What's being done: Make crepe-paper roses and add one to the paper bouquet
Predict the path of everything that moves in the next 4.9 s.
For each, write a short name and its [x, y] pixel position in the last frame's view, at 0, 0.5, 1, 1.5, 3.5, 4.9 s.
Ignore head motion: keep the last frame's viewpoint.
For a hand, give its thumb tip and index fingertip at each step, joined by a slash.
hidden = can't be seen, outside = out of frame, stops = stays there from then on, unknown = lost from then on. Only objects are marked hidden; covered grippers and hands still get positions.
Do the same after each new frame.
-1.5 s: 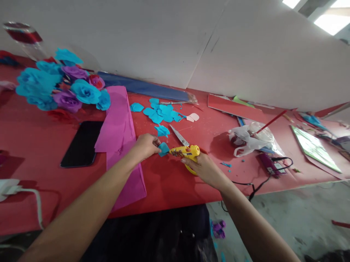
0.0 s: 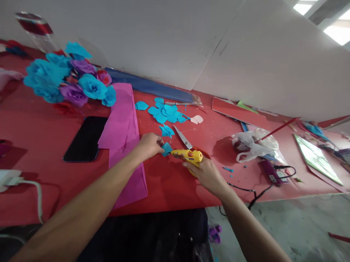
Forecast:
yellow hot glue gun: [189, 156] [193, 154] [198, 152] [194, 154] [223, 144] [223, 144]
blue crepe-paper petal: [167, 149] [167, 150] [167, 150] [167, 149] [194, 116] [183, 123]
blue crepe-paper rose: [167, 131] [167, 131] [167, 131] [167, 131] hidden [174, 122]
right hand: [183, 162]/[180, 155] [189, 159]/[185, 154] [192, 156]/[190, 153] [187, 160]/[183, 154] [203, 116]/[199, 117] [190, 120]/[185, 124]

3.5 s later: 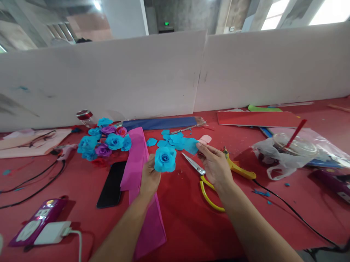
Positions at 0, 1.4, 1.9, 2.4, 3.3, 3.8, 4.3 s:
blue crepe-paper petal: [191, 146] [183, 154] [183, 152] [182, 152] hidden hidden hidden
right hand: [198, 144]/[196, 144] [187, 150]/[186, 154] [187, 152]/[185, 155] [188, 151]/[187, 156] [185, 153]/[183, 158] [186, 154]/[182, 157] [185, 160]/[183, 152]

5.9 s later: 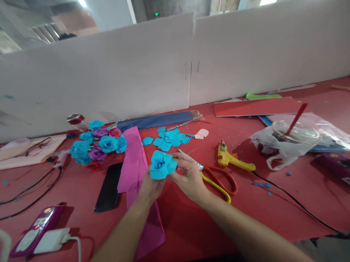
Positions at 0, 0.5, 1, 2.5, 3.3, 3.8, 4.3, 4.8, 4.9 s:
blue crepe-paper rose: [162, 164] [163, 160] [164, 162] [161, 161] [164, 159] [164, 153] [158, 153] [169, 162] [169, 160]
left hand: [168, 165]/[161, 167] [169, 163]/[164, 156] [169, 164]/[163, 164] unknown
right hand: [166, 170]/[161, 170] [176, 153]/[177, 156] [176, 155]/[178, 160] [167, 163]/[165, 163] [168, 165]/[163, 167] [180, 155]/[173, 145] [182, 151]/[179, 150] [179, 150]/[177, 155] [181, 148]/[177, 153]

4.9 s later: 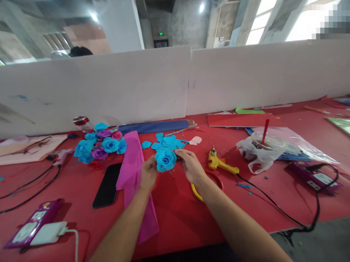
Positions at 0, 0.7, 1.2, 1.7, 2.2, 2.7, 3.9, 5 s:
blue crepe-paper rose: [166, 160] [164, 153] [166, 157] [162, 154] [161, 154] [161, 156] [162, 150] [161, 147]
right hand: [176, 150]/[173, 154] [169, 159]/[168, 154] [166, 161]/[165, 160] [164, 166]/[166, 153] [167, 159]/[169, 164] [170, 158]/[170, 149] [166, 159]/[164, 163] [162, 164]/[159, 168]

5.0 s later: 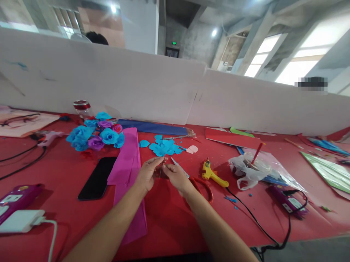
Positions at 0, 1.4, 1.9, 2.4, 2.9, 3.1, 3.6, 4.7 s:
yellow hot glue gun: [210, 174] hidden [181, 169] [183, 171] [181, 169] [181, 170] [177, 170] [177, 173]

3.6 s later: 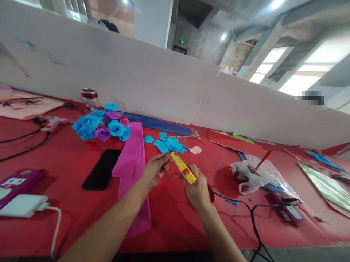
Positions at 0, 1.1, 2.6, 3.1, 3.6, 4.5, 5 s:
yellow hot glue gun: [184, 168] [184, 171] [183, 170] [186, 171] [200, 170] [206, 167] [186, 167]
right hand: [181, 172]/[182, 172] [180, 174]/[183, 175] [177, 173]/[182, 172] [182, 173]/[186, 173] [196, 174]/[198, 174] [199, 168]/[202, 168] [181, 168]/[185, 170]

